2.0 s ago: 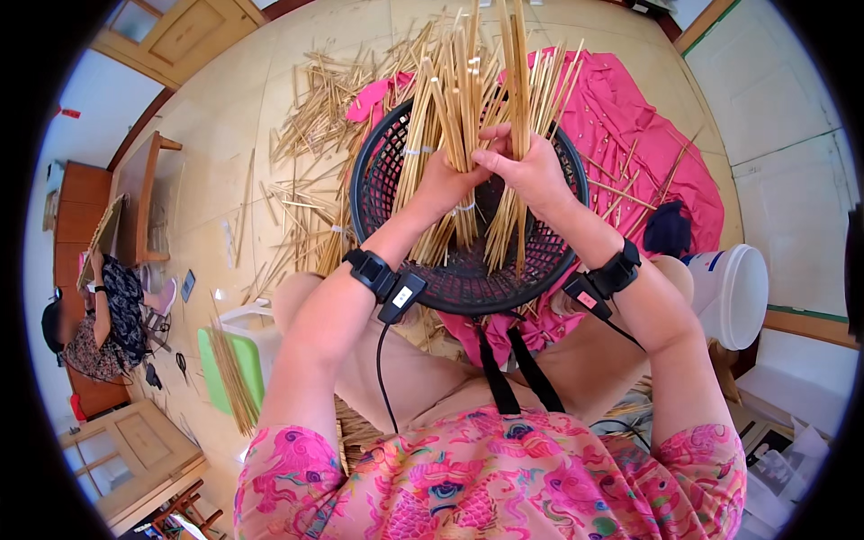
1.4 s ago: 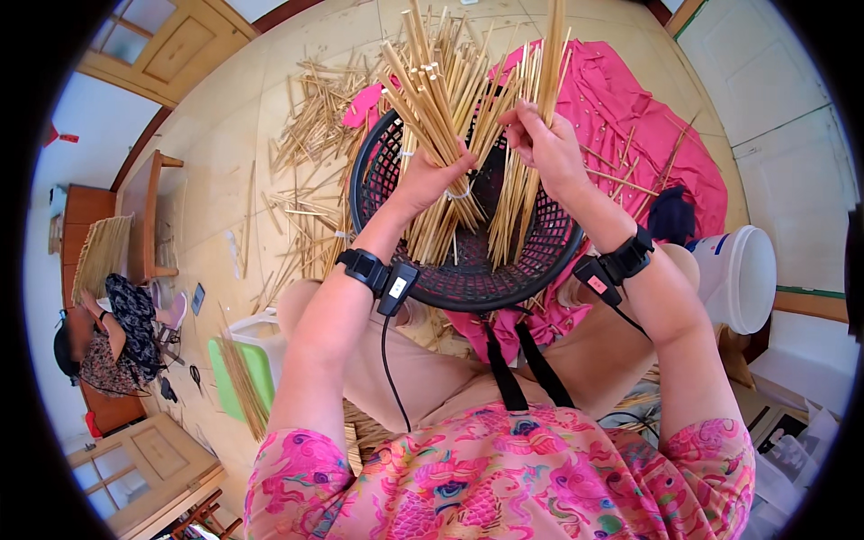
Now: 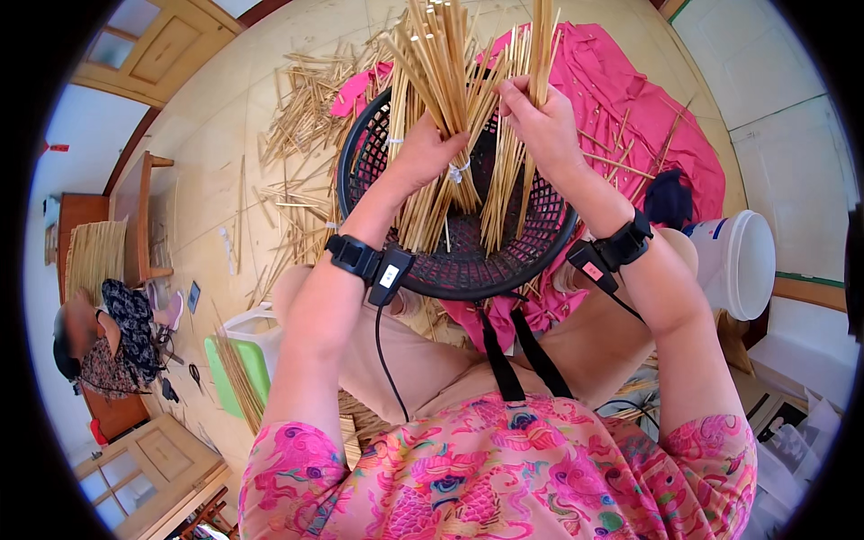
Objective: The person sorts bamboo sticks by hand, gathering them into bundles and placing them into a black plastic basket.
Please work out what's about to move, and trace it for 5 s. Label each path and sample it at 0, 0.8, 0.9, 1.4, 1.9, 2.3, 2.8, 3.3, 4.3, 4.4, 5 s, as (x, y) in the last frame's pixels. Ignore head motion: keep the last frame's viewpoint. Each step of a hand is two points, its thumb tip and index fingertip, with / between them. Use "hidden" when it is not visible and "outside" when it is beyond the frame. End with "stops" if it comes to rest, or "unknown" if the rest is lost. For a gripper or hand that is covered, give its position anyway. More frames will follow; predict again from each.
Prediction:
tied bundle of bamboo sticks: (447, 105) (432, 127) (434, 129) (430, 130) (441, 115) (427, 116) (434, 113) (416, 111) (370, 132) (369, 129) (441, 113)
small bunch of loose bamboo sticks: (539, 88) (555, 110) (544, 130) (551, 151) (574, 118) (548, 106) (545, 105) (545, 104) (432, 122) (420, 123) (457, 113)
left hand: (470, 136)/(465, 113) (458, 150)/(451, 142) (461, 156)/(454, 146) (459, 157)/(454, 148) (469, 151)/(461, 132) (461, 145)/(455, 120) (466, 131)/(464, 130) (459, 127)/(454, 128) (338, 59)/(351, 68) (313, 56)/(328, 63) (467, 142)/(487, 134)
right hand: (504, 85)/(500, 95) (531, 122)/(523, 142) (527, 138)/(523, 156) (527, 164)/(520, 181) (528, 120)/(540, 145) (510, 106)/(509, 127) (510, 106)/(509, 133) (513, 104)/(509, 132) (431, 200)/(437, 170) (424, 214)/(431, 180) (441, 177)/(443, 155)

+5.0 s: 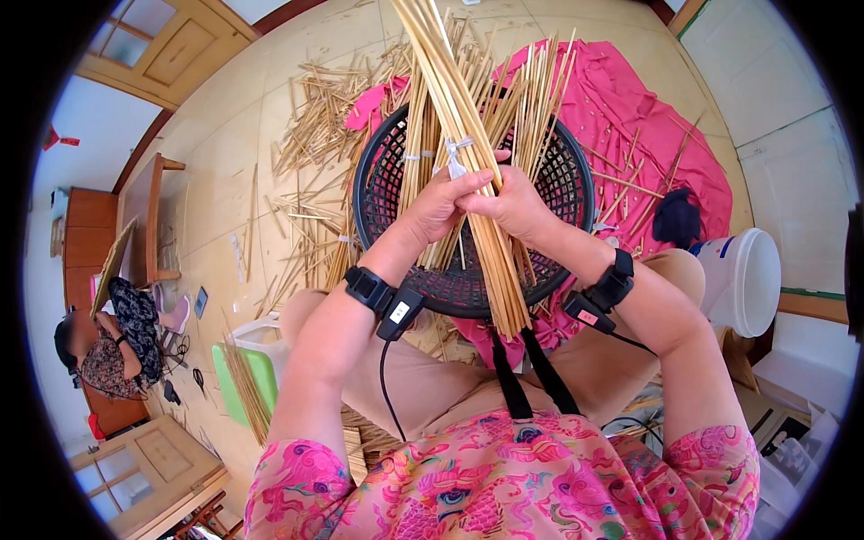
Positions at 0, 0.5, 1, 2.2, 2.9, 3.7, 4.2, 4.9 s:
tied bundle of bamboo sticks: (459, 135) (470, 130) (498, 146) (491, 124) (470, 119) (509, 147) (509, 151) (499, 140)
small bunch of loose bamboo sticks: (475, 135) (619, 110) (635, 116) (552, 120) (541, 139) (675, 99) (586, 111) (640, 99)
left hand: (485, 165)/(503, 156) (483, 182)/(481, 190) (507, 201)/(505, 195) (512, 192)/(505, 177) (502, 186)/(496, 167) (512, 212)/(499, 196) (515, 209)/(498, 198) (505, 197)/(499, 198)
right hand: (459, 199)/(460, 177) (633, 61)/(612, 82) (667, 62)/(657, 78) (531, 109)/(516, 138) (507, 149)/(511, 158) (679, 59)/(673, 74) (557, 92)/(564, 108) (640, 67)/(629, 86)

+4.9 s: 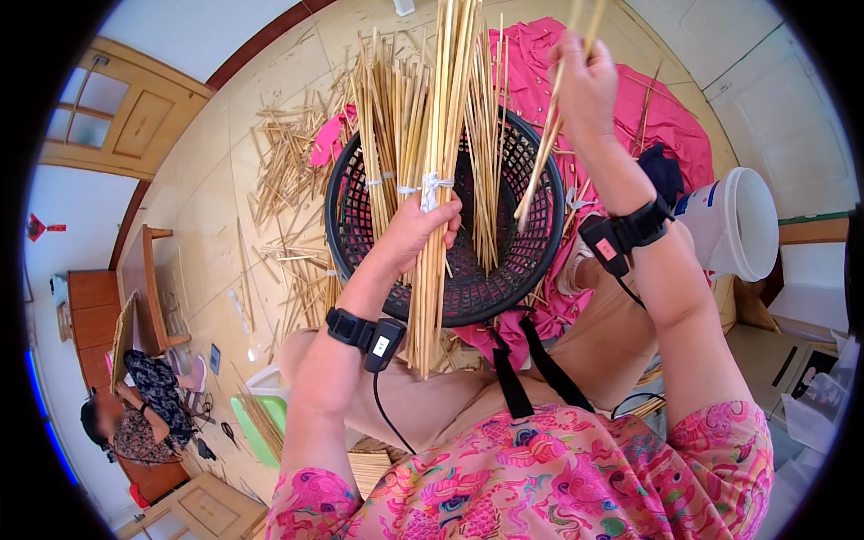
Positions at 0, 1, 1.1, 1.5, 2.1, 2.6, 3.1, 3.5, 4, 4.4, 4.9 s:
tied bundle of bamboo sticks: (443, 148) (468, 165) (457, 167) (448, 162) (443, 154) (452, 157) (446, 153) (442, 151) (461, 164) (445, 150) (462, 156)
small bunch of loose bamboo sticks: (572, 67) (575, 54) (563, 62) (484, 123) (567, 39) (605, 37) (548, 56) (564, 46) (523, 79) (466, 127) hidden
left hand: (461, 203)/(457, 206) (473, 224)/(465, 219) (467, 222)/(459, 217) (468, 215)/(458, 211) (459, 206)/(449, 205) (467, 208)/(456, 207) (465, 208)/(453, 204) (462, 205)/(454, 207) (472, 219)/(459, 205) (465, 203)/(451, 195) (472, 218)/(461, 204)
right hand: (563, 35)/(558, 58) (539, 32)/(555, 48) (526, 41)/(544, 57) (457, 133)/(474, 145) (580, 15)/(555, 42) (633, 14)/(613, 32) (549, 24)/(548, 51) (573, 12)/(567, 38) (534, 25)/(541, 56) (455, 109)/(473, 139) (503, 39)/(514, 62)

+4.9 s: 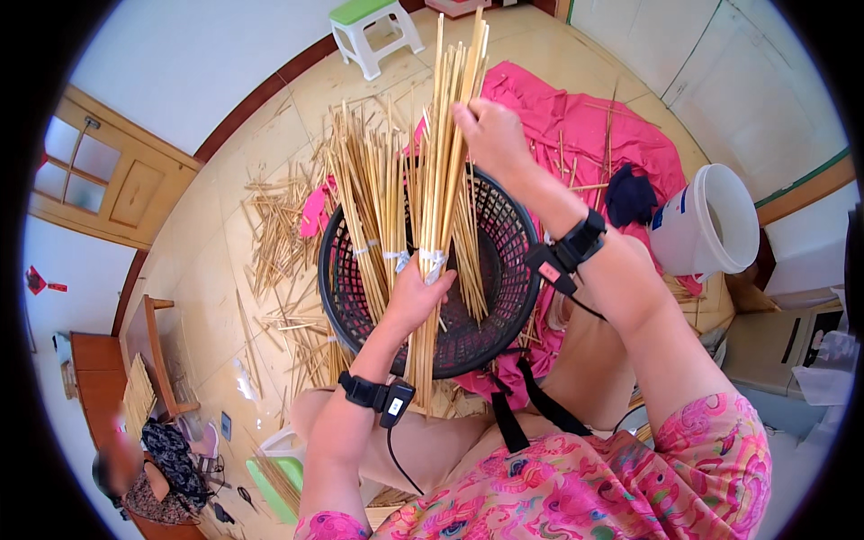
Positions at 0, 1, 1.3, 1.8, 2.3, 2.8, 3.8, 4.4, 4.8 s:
tied bundle of bamboo sticks: (436, 219) (403, 254) (384, 275) (409, 265) (398, 267) (365, 266) (371, 277) (386, 255) (395, 245)
left hand: (453, 275)/(441, 263) (369, 314)/(334, 210) (396, 299)/(356, 213) (427, 277)/(415, 250) (418, 293)/(405, 233) (368, 242)/(364, 232) (398, 272)/(392, 266) (409, 269)/(408, 257) (419, 250)/(417, 246)
right hand: (455, 105)/(470, 124) (401, 304)/(391, 285) (398, 318)/(371, 271) (408, 312)/(386, 271) (409, 310)/(397, 295) (419, 259)/(415, 236) (437, 316)/(431, 288) (407, 311)/(403, 286) (404, 191)/(403, 177)

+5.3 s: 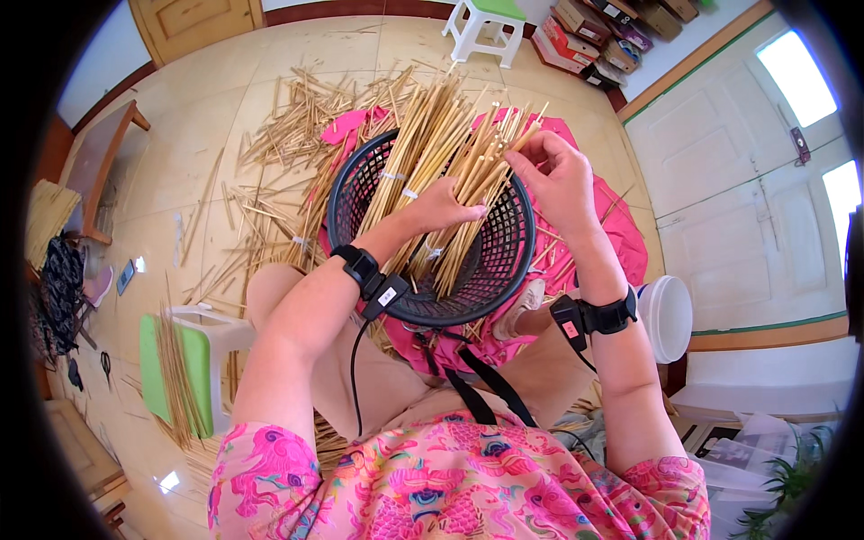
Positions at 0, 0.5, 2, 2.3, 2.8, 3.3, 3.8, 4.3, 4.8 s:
tied bundle of bamboo sticks: (467, 193) (465, 189) (460, 198) (454, 192) (461, 181) (456, 163) (446, 166) (432, 164) (442, 167)
left hand: (483, 213)/(480, 204) (479, 214)/(487, 197) (456, 223)/(483, 204) (454, 219)/(474, 196) (459, 220)/(468, 195) (479, 124)/(474, 109) (473, 134)/(466, 95) (455, 140)/(459, 137) (459, 116)/(475, 121)
right hand: (511, 157)/(517, 152) (508, 142)/(515, 140) (499, 126)/(506, 128) (493, 154)/(501, 127) (445, 185)/(453, 164) (429, 182)/(443, 151) (418, 198)/(427, 176) (410, 200)/(423, 179) (417, 199)/(418, 177)

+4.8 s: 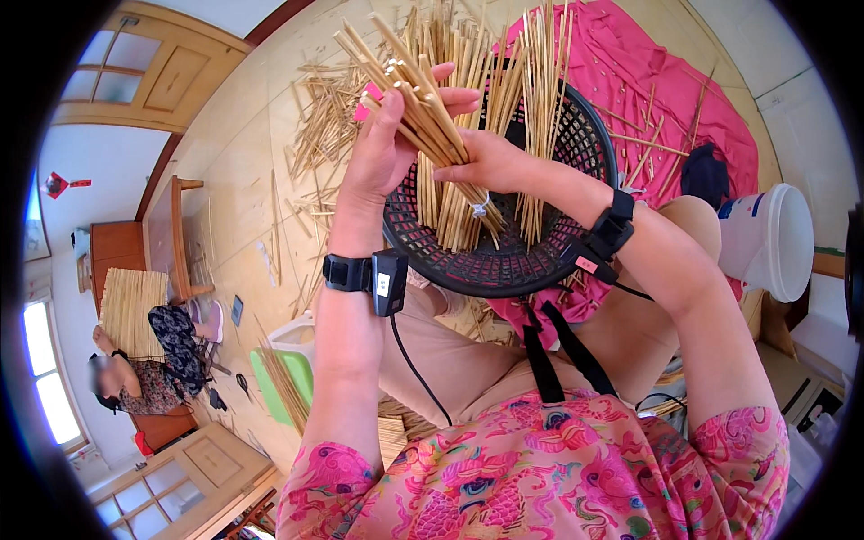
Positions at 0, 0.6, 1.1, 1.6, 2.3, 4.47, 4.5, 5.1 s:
tied bundle of bamboo sticks: (439, 138) (487, 118) (494, 139) (488, 148) (481, 143) (495, 159) (488, 163) (491, 170)
left hand: (398, 87)/(446, 65) (505, 171)/(472, 122) (521, 178)/(510, 133) (514, 172)/(510, 169) (509, 170)/(505, 163) (510, 203)/(514, 192) (506, 205)/(511, 194) (505, 219)/(525, 199)
right hand: (436, 178)/(433, 148) (468, 134)/(467, 119) (479, 173)/(475, 136) (527, 84)/(533, 44) (497, 94)/(498, 86) unknown

